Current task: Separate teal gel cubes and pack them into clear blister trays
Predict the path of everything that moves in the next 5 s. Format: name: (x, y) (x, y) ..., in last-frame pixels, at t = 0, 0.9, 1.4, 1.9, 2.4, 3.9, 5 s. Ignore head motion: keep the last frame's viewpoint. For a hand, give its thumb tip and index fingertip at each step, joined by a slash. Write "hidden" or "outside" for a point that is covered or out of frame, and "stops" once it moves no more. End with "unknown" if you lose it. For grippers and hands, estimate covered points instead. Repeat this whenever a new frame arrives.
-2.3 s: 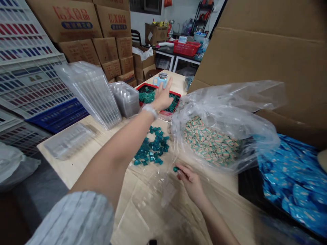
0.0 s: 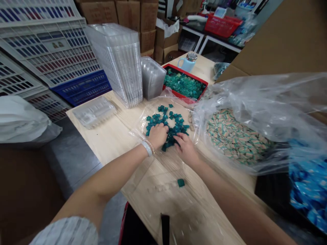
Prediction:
teal gel cube: hidden (185, 155) (182, 172) (188, 206) (199, 204) hidden (176, 193)
teal gel cube: hidden hidden (172, 183) (165, 184) (156, 184) (167, 193) (163, 180)
left hand: (168, 134)/(167, 133) (187, 160)/(186, 155) (181, 177)/(178, 186) (183, 206)/(182, 217) (164, 182)/(162, 192) (165, 206)/(175, 187) (160, 180)/(169, 181)
right hand: (176, 144)/(172, 139) (189, 157)/(188, 153) (184, 182)/(181, 169) (189, 192)/(181, 191) (199, 205)/(197, 197) (177, 207)/(169, 192) (234, 159)/(231, 166)

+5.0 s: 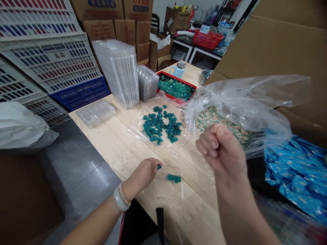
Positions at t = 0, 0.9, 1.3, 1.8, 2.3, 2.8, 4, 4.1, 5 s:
teal gel cube: (159, 166) (169, 168) (165, 175) stops
teal gel cube: hidden hidden hidden hidden (169, 137) (172, 146) (157, 176) (156, 176) (162, 170)
left hand: (156, 164)/(164, 165) (167, 167)/(170, 167) (155, 176)/(161, 169) (166, 124)/(167, 125) (168, 136)/(171, 132) (170, 146)/(173, 142) (162, 128)/(166, 128) (167, 120)/(172, 121) (189, 136)/(189, 140)
right hand: (203, 129)/(203, 135) (172, 171)/(167, 168) (165, 177)/(159, 169) (173, 124)/(169, 122) (170, 138)/(170, 138) (173, 145)/(173, 146) (161, 176)/(156, 174) (161, 178)/(156, 175) (193, 147)/(191, 142)

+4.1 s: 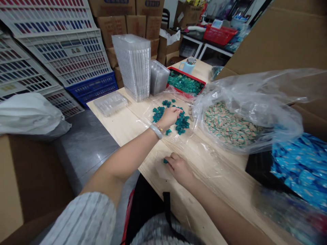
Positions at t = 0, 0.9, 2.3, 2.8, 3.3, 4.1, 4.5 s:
teal gel cube: (166, 161) (171, 154) hidden hidden hidden hidden hidden
teal gel cube: hidden (197, 135) (174, 157) (172, 157) (167, 158) (162, 158) (167, 153)
left hand: (178, 110)/(182, 112) (198, 126)/(197, 130) (177, 155)/(180, 156) (173, 157)/(172, 150) (156, 164)/(160, 161) (156, 168)/(159, 167) (167, 153)/(167, 154)
right hand: (169, 163)/(164, 161) (201, 136)/(199, 132) (178, 156)/(176, 153) (174, 161)/(170, 154) (168, 157)/(164, 158) (165, 159)/(160, 157) (169, 156)/(165, 152)

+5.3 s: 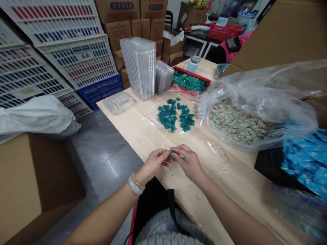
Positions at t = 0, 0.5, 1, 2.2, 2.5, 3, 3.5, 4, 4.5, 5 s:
teal gel cube: (171, 152) (171, 149) (171, 146) (172, 156) (171, 154) (168, 150) (169, 153) (178, 152) stops
left hand: (168, 152)/(171, 155) (163, 169)/(165, 164) (171, 150)/(174, 152) (172, 154)/(173, 159) (166, 157)/(169, 159) (164, 168)/(166, 165) (161, 165)/(165, 159) (159, 121)/(162, 120) (164, 122)/(166, 122) (175, 122)/(174, 124)
right hand: (173, 153)/(169, 150) (166, 155)/(163, 154) (172, 147)/(172, 144) (174, 158)/(168, 155) (172, 156)/(169, 155) (166, 152)/(167, 150) (169, 155)/(168, 150) (163, 123)/(163, 123) (170, 123)/(169, 121) (181, 129)/(176, 125)

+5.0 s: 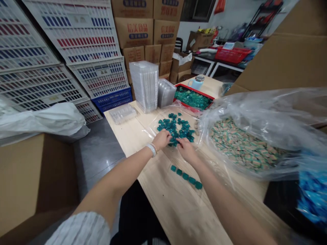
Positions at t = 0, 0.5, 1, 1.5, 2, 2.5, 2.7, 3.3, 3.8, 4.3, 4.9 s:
teal gel cube: hidden (164, 155) (149, 146) (152, 147) stops
teal gel cube: hidden (152, 168) (148, 157) (148, 155) (156, 147) (147, 149) (147, 148) hidden hidden hidden (148, 149)
teal gel cube: hidden hidden hidden hidden hidden hidden hidden (164, 136) (148, 146) (140, 150) (142, 149)
left hand: (172, 136)/(172, 139) (157, 168)/(153, 173) (149, 159)/(147, 161) (146, 155)/(149, 157) (156, 125)/(158, 126) (145, 161)/(142, 146) (144, 163)/(142, 147) (167, 137)/(168, 139) (151, 144)/(153, 151) (140, 159)/(142, 154) (146, 137)/(148, 133)
right hand: (178, 144)/(174, 140) (164, 155)/(163, 154) (152, 147)/(148, 150) (151, 159)/(147, 154) (158, 149)/(154, 146) (148, 150)/(147, 150) (148, 151)/(147, 147) (163, 140)/(167, 139) (152, 151)/(150, 149) (145, 152)/(145, 153) (160, 130)/(160, 127)

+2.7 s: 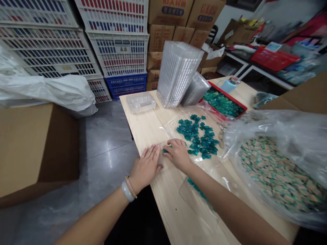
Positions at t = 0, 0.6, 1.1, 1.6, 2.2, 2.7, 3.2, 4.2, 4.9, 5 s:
teal gel cube: hidden (198, 144) (179, 154) (161, 153) (166, 151) stops
teal gel cube: hidden hidden hidden hidden hidden hidden (180, 122) (156, 157) hidden hidden
teal gel cube: hidden hidden hidden hidden hidden (177, 120) (167, 134) (148, 161) stops
left hand: (160, 166)/(160, 148) (195, 145)/(194, 147) (178, 150)/(176, 158) (157, 161)/(159, 156) (170, 138)/(171, 133) (182, 121)/(182, 119) (170, 135)/(172, 130) (149, 164)/(150, 157) (145, 170)/(147, 158) (145, 170)/(146, 157)
right hand: (166, 153)/(165, 149) (190, 148)/(193, 146) (175, 158)/(173, 154) (164, 155)/(163, 155) (185, 133)/(184, 129) (188, 127)/(187, 123) (182, 122)/(181, 120) (154, 160)/(149, 154) (148, 164)/(143, 164) (146, 165)/(142, 163)

